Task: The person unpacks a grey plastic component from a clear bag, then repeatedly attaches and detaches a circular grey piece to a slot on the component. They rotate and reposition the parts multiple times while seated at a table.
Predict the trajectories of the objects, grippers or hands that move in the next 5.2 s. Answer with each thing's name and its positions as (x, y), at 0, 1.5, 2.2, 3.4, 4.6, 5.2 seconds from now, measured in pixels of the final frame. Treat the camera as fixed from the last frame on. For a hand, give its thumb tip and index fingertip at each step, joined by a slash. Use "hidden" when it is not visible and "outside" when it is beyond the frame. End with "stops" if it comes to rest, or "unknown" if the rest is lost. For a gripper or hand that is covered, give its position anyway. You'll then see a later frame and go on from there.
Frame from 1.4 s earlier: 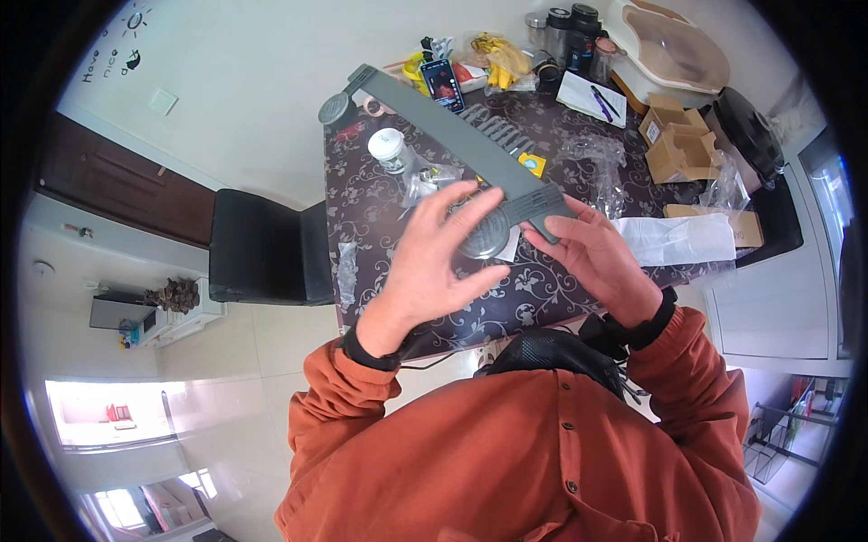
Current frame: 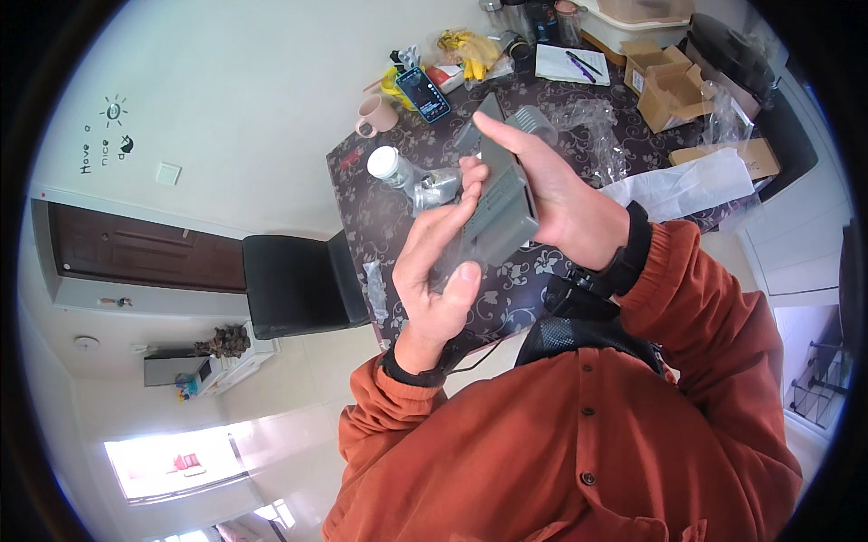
long grey plastic hook rack: (496, 152) (501, 150) (508, 154) (496, 141) (518, 147) (517, 129)
round grey suction cup bracket: (461, 247) (460, 267) (469, 262) (470, 245) (488, 243) (486, 232)
left hand: (474, 262)/(460, 200) (473, 282)/(477, 235) (462, 263)/(471, 220) (474, 258)/(484, 215) (503, 259)/(520, 216) (510, 255)/(492, 202)
right hand: (477, 119)/(463, 157) (476, 174)/(494, 179) (480, 180)/(488, 183) (482, 169)/(490, 168) (521, 188)/(518, 184) (512, 151)/(497, 141)

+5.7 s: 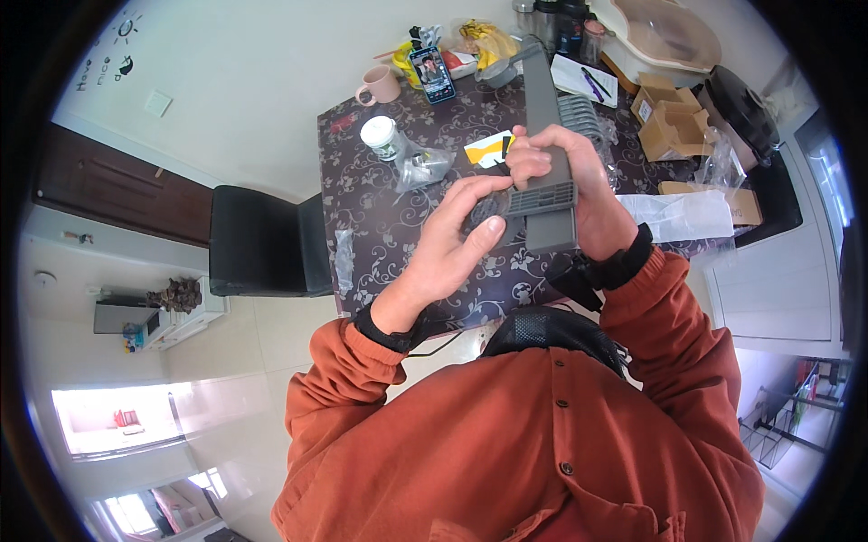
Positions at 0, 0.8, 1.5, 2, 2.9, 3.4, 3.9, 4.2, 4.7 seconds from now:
long grey plastic hook rack: (544, 122) (548, 120) (549, 105) (553, 103) (531, 116) (535, 135) (543, 178) (574, 173) (599, 164)
round grey suction cup bracket: (494, 211) (498, 213) (482, 204) (484, 212) (489, 226) (485, 211) (504, 181) (527, 167) (570, 145)
left hand: (505, 226)/(503, 185) (508, 223)/(519, 185) (505, 226)/(494, 180) (507, 237)/(514, 195) (507, 239)/(507, 204) (496, 209)/(502, 187) (518, 189)/(527, 168) (536, 168)/(546, 154) (557, 150)/(567, 140)
right hand: (534, 138)/(524, 130) (525, 137)/(522, 131) (529, 138)/(516, 108) (546, 142)/(524, 105) (525, 150)/(507, 122) (513, 144)/(523, 150) (526, 145)/(528, 153) (538, 157)/(522, 155) (525, 164)/(532, 138)

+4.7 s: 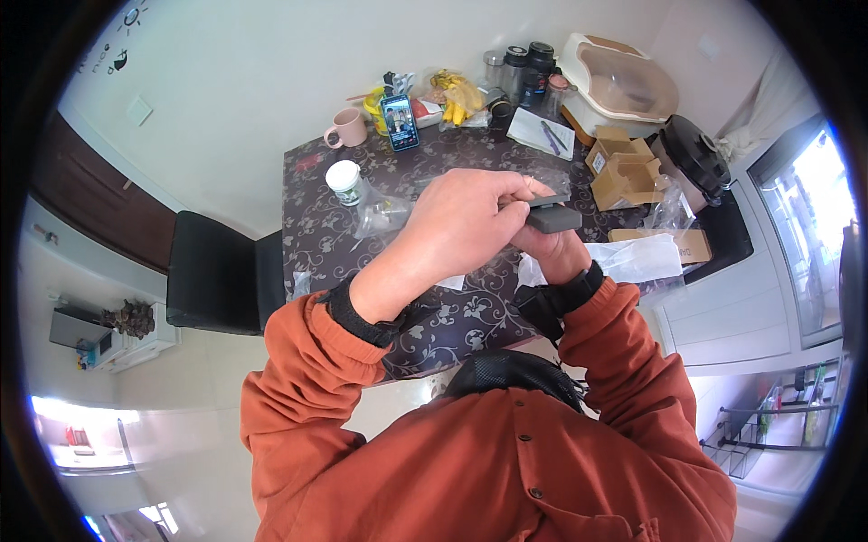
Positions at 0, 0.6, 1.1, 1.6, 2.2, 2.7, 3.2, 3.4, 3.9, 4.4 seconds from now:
long grey plastic hook rack: (553, 218) (545, 207) (540, 155) (536, 154) (537, 151) (534, 147) (532, 142) (529, 147) stops
round grey suction cup bracket: (529, 203) (504, 219) (505, 238) (501, 248) (493, 254) (485, 255) (489, 256) stops
left hand: (517, 208)/(526, 198) (515, 185)/(526, 185) (508, 198)/(529, 202) (503, 213)/(528, 212) (496, 215)/(519, 214) (486, 217)/(512, 215) (489, 222)/(515, 216) (481, 221)/(508, 216) (490, 223)/(512, 212) (504, 239)/(519, 212)
right hand: (484, 218)/(493, 194) (542, 164)/(521, 170) (554, 171)/(541, 190) (549, 164)/(530, 181) (536, 162)/(525, 172) (528, 161)/(516, 163) (533, 160)/(511, 151) (533, 163)/(506, 158) (534, 167)/(508, 164) (526, 169)/(505, 164)

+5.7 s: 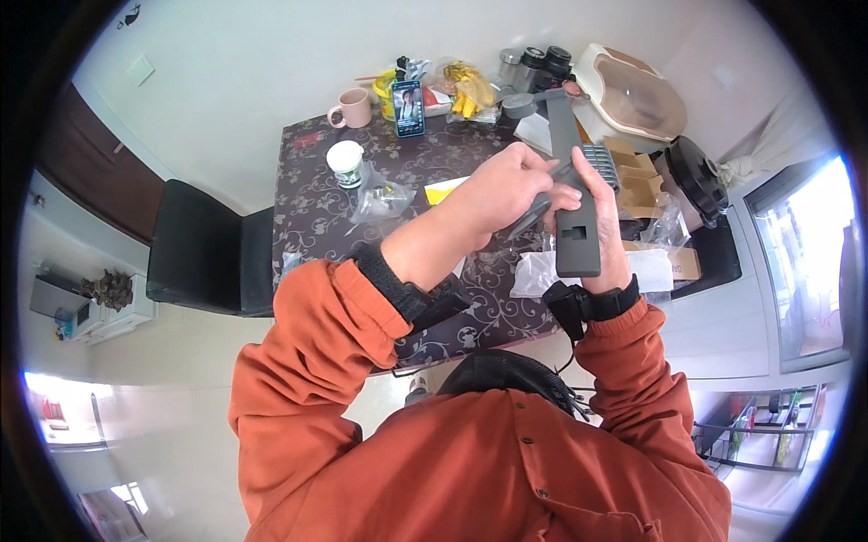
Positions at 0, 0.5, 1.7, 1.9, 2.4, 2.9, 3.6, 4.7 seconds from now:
long grey plastic hook rack: (568, 156) (578, 164) (587, 163) (585, 169) (578, 177) (565, 172) (566, 173) (575, 171)
round grey suction cup bracket: (534, 211) (547, 185) (490, 219) (507, 265) (525, 257) (519, 250) (536, 266) (524, 254)
left hand: (553, 172)/(552, 174) (561, 197)/(560, 174) (489, 238)/(504, 184) (510, 282)/(542, 232) (523, 276)/(560, 227) (515, 265)/(562, 226) (526, 268)/(578, 236) (512, 261)/(558, 228)
right hand: (582, 154)/(553, 154) (592, 168)/(569, 160) (598, 151)/(557, 174) (598, 155)/(573, 175) (597, 177)/(571, 179) (555, 239)/(572, 166) (590, 172)/(572, 181) (580, 165)/(575, 174)

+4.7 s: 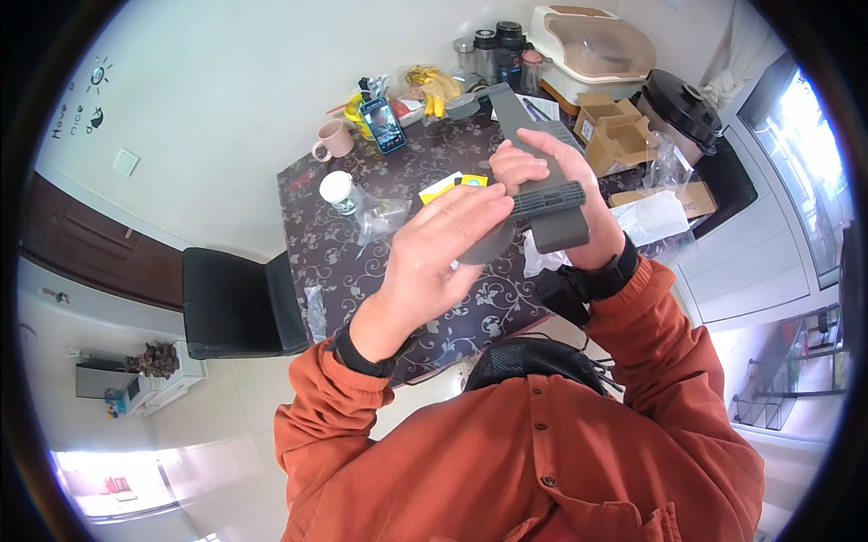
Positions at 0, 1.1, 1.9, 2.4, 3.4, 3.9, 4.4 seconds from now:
long grey plastic hook rack: (523, 141) (527, 126) (544, 115) (536, 117) (488, 127) (456, 142) (449, 159)
round grey suction cup bracket: (488, 237) (487, 231) (501, 249) (487, 213) (500, 307) (509, 337) (506, 355)
left hand: (483, 246)/(510, 203) (461, 245)/(480, 206) (476, 321)/(451, 242) (425, 209)/(429, 178) (355, 90)/(376, 82) (321, 81)/(321, 77) (354, 104)/(330, 86)
right hand: (526, 133)/(524, 143) (522, 138)/(518, 144) (540, 126)/(532, 128) (537, 131)/(522, 134) (524, 207)/(506, 197) (522, 235)/(499, 224) (516, 249)/(491, 238)

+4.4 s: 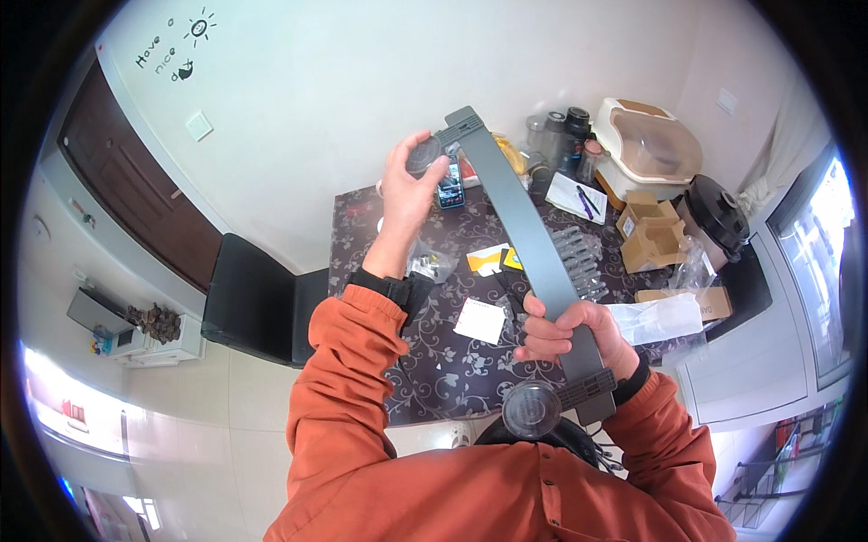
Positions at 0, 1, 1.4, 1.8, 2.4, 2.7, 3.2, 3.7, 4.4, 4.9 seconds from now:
long grey plastic hook rack: (526, 237) (584, 235) (590, 231) (592, 231) (585, 232) (581, 232) (587, 234) (572, 238) (524, 263) (512, 272)
round grey suction cup bracket: (534, 408) (536, 318) (541, 319) (540, 316) (539, 313) (545, 306) (521, 313) (419, 342) (419, 349) (419, 349)
left hand: (445, 161)/(427, 137) (537, 350)/(568, 306) (546, 346)/(570, 300) (544, 330)/(560, 289) (548, 324)/(552, 295) (547, 305)/(552, 296) (506, 283)/(532, 285) (421, 349)/(415, 337) (452, 186)/(437, 155) (433, 183)/(423, 168)
right hand: (562, 323)/(543, 310) (580, 252)/(570, 246) (583, 251)/(576, 244) (579, 241)/(587, 256) (569, 250)/(565, 247) (574, 243)/(578, 261) (579, 244)/(577, 249) (571, 272)/(562, 262) (563, 381)/(556, 374) (556, 397)/(549, 388)

